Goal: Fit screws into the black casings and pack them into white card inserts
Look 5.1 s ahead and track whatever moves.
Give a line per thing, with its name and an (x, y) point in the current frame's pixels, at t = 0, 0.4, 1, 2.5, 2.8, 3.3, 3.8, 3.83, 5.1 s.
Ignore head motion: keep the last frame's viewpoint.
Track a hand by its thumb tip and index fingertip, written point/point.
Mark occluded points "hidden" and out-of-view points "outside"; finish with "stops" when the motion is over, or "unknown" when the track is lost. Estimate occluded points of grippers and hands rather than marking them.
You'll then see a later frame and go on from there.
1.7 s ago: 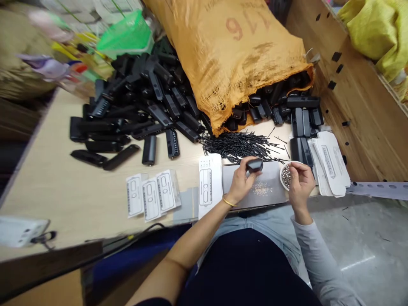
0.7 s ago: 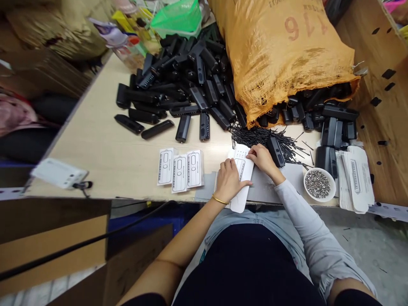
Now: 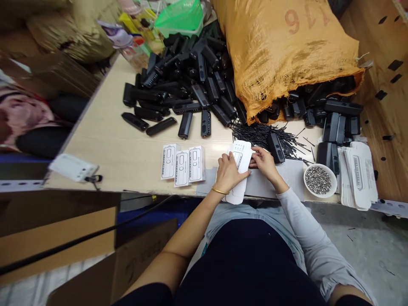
black plastic casing: (276, 147) (276, 147) (276, 147) (276, 147) (276, 147) (276, 147) (276, 147) (276, 147) (297, 151)
white printed card box: (238, 170) (235, 162) (240, 172) (258, 169) (266, 171) (277, 175) (276, 177) (275, 178) (290, 159)
left hand: (249, 173)/(231, 153) (242, 168)/(230, 149) (240, 164)/(248, 159) (266, 170)/(264, 159) (271, 161)/(259, 136) (282, 158)/(268, 143) (281, 158)/(261, 136) (280, 155)/(261, 136) (291, 168)/(287, 148)
right hand: (253, 156)/(250, 150) (259, 152)/(256, 149) (249, 151)/(251, 146) (260, 152)/(270, 155) (266, 148)/(269, 136) (281, 147)/(281, 144) (286, 150)/(282, 152) (286, 151)/(283, 152) (309, 147)/(299, 139)

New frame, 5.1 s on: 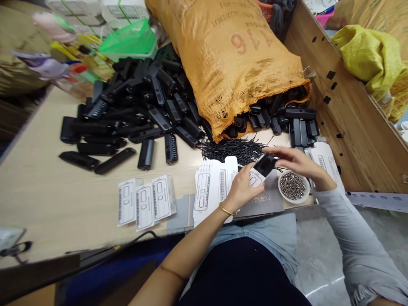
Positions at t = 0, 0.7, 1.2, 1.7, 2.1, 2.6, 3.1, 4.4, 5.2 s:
black plastic casing: (265, 165) (255, 168) (256, 167) hidden hidden hidden hidden hidden hidden
white printed card box: (256, 178) (254, 172) (256, 172) (253, 174) (243, 173) (166, 202) stops
left hand: (262, 183)/(256, 163) (263, 174)/(251, 151) (264, 175)/(255, 157) (270, 178)/(250, 156) (252, 174)/(237, 160) (183, 182)/(167, 169) (237, 118)/(238, 111) (244, 160)/(250, 157) (241, 161)/(243, 157)
right hand: (274, 159)/(265, 153) (282, 148)/(284, 139) (266, 164)/(266, 157) (261, 170)/(259, 166) (268, 177)/(265, 164) (289, 173)/(288, 171) (291, 177)/(290, 178) (274, 175)/(272, 176) (274, 179)/(276, 174)

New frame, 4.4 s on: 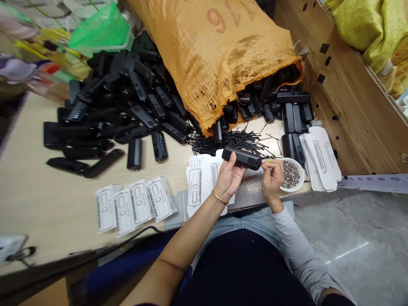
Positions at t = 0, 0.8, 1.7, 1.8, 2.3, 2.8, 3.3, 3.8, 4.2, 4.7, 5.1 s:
black plastic casing: (242, 158) (238, 158) (259, 176) (250, 164) (243, 158) (250, 155) stops
white printed card box: (215, 173) (215, 173) (215, 173) (215, 173) (215, 173) (219, 184) (225, 183) (237, 193) (238, 197) (233, 197) (231, 190)
left hand: (234, 153)/(239, 149) (229, 154)/(231, 149) (253, 172)/(251, 159) (255, 165)/(250, 155) (244, 150)/(243, 147) (211, 187)/(207, 167) (227, 185)/(228, 164) (241, 175)/(238, 160) (246, 176)/(227, 154) (240, 169)/(225, 151) (238, 191)/(230, 171)
right hand: (265, 166)/(263, 167) (266, 169)/(267, 164) (287, 164)/(284, 162) (287, 165)/(285, 165) (280, 164)/(278, 165) (229, 171)/(227, 163) (237, 156)/(244, 154) (242, 162)/(242, 164) (244, 160)/(247, 160) (244, 165)/(242, 164) (243, 159)/(241, 159)

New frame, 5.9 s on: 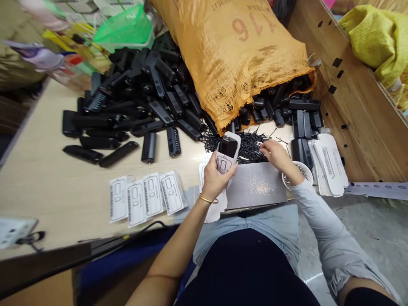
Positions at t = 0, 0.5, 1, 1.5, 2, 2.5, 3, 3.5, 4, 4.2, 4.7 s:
black plastic casing: (231, 127) (231, 127) (231, 127) (231, 127) (231, 127) (231, 127) (231, 127) (231, 127) (231, 126) (238, 135) (250, 160)
white printed card box: (119, 199) (119, 199) (119, 199) (119, 199) (119, 199) (119, 199) (104, 206) (100, 207) stops
white printed card box: (136, 204) (136, 204) (136, 204) (136, 204) (136, 204) (136, 204) (121, 207) (117, 208) stops
white printed card box: (152, 195) (152, 195) (152, 195) (152, 195) (152, 195) (152, 195) (139, 200) (135, 200) stops
white printed card box: (171, 192) (171, 192) (171, 192) (171, 192) (171, 192) (165, 193) (153, 199) (152, 195) stops
white printed card box: (224, 162) (245, 160) (252, 165) (239, 166) (184, 182) (186, 195) (172, 196) (178, 194) stops
left hand: (238, 165)/(226, 153) (252, 167)/(241, 146) (255, 173)/(253, 157) (256, 169)/(241, 148) (195, 176)/(177, 170) (199, 187)/(177, 172) (188, 183)/(172, 169) (187, 156)/(176, 149) (239, 132)/(228, 118) (249, 144)/(236, 126) (246, 151)/(252, 151)
right hand: (258, 150)/(258, 151) (273, 139)/(282, 126) (255, 151)/(259, 144) (249, 163)/(245, 160) (255, 157)/(254, 151) (264, 157)/(263, 153) (265, 158)/(263, 156) (293, 158)/(290, 157) (293, 172)/(290, 172) (297, 171)/(295, 169) (278, 172)/(279, 171)

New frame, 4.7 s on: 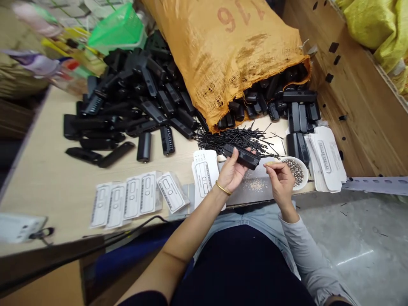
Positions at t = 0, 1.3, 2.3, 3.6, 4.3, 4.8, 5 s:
black plastic casing: (241, 156) (256, 175) (235, 150) (235, 150) (235, 150) (235, 150) (239, 154)
white printed card box: (205, 179) (205, 179) (208, 180) (228, 188) (230, 195) (210, 166) (216, 154)
left hand: (236, 148)/(243, 147) (256, 174)/(251, 165) (208, 187)/(195, 166) (234, 175)/(229, 154) (239, 176)/(217, 152) (229, 173)/(216, 152) (225, 163)/(209, 150)
right hand: (268, 169)/(269, 168) (278, 165)/(278, 164) (217, 169)/(213, 159) (234, 162)/(234, 158) (240, 157)/(238, 161) (234, 155)/(240, 149) (243, 160)/(246, 149)

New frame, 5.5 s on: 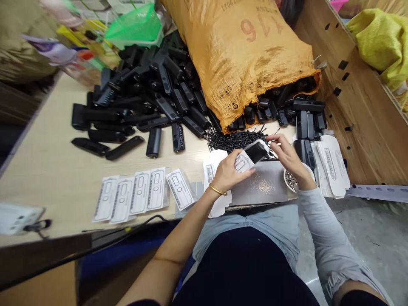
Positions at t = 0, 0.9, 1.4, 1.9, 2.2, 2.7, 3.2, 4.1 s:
white printed card box: (245, 161) (248, 157) (260, 166) (251, 163) (252, 163) (209, 176) (160, 190) (175, 187)
left hand: (253, 169)/(244, 154) (250, 164)/(249, 141) (263, 172)/(263, 152) (264, 169)/(250, 147) (266, 170)/(250, 147) (220, 175)/(206, 169) (172, 179)/(153, 177) (232, 129)/(226, 117)
right hand: (268, 146)/(265, 142) (288, 152)/(287, 156) (266, 153)/(274, 144) (253, 168)/(251, 161) (259, 161)/(255, 156) (268, 162)/(267, 155) (277, 156)/(277, 153) (298, 170)/(299, 170)

